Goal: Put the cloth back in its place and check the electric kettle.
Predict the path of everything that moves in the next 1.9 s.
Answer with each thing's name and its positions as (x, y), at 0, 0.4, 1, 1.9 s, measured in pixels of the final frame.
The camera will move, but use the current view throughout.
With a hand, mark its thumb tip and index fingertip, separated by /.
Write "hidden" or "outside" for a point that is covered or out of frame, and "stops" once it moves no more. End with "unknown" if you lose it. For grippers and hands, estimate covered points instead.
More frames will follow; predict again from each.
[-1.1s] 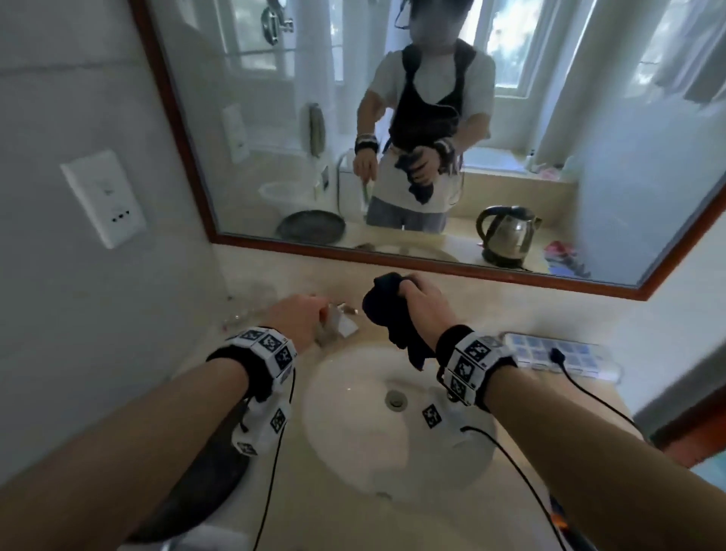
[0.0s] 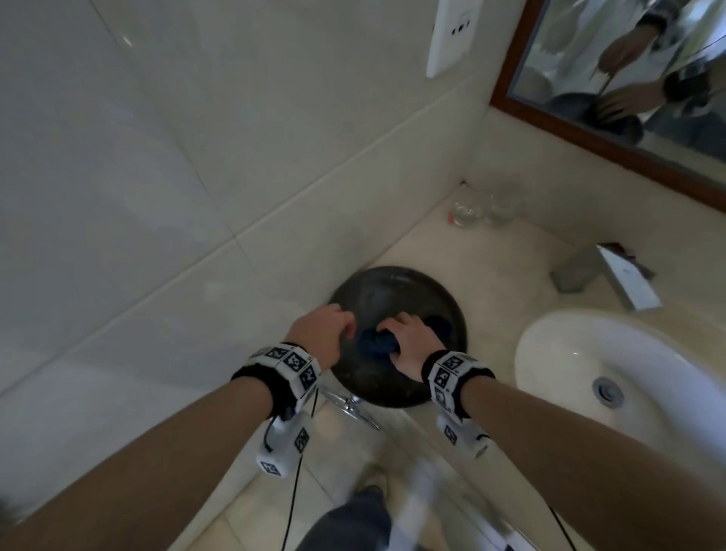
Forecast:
dark blue cloth: (392, 339) (407, 345) hidden hidden
left hand: (334, 337)/(351, 334) (405, 260)/(424, 263) outside outside
right hand: (390, 353)/(379, 329) (450, 282)/(441, 260) outside outside

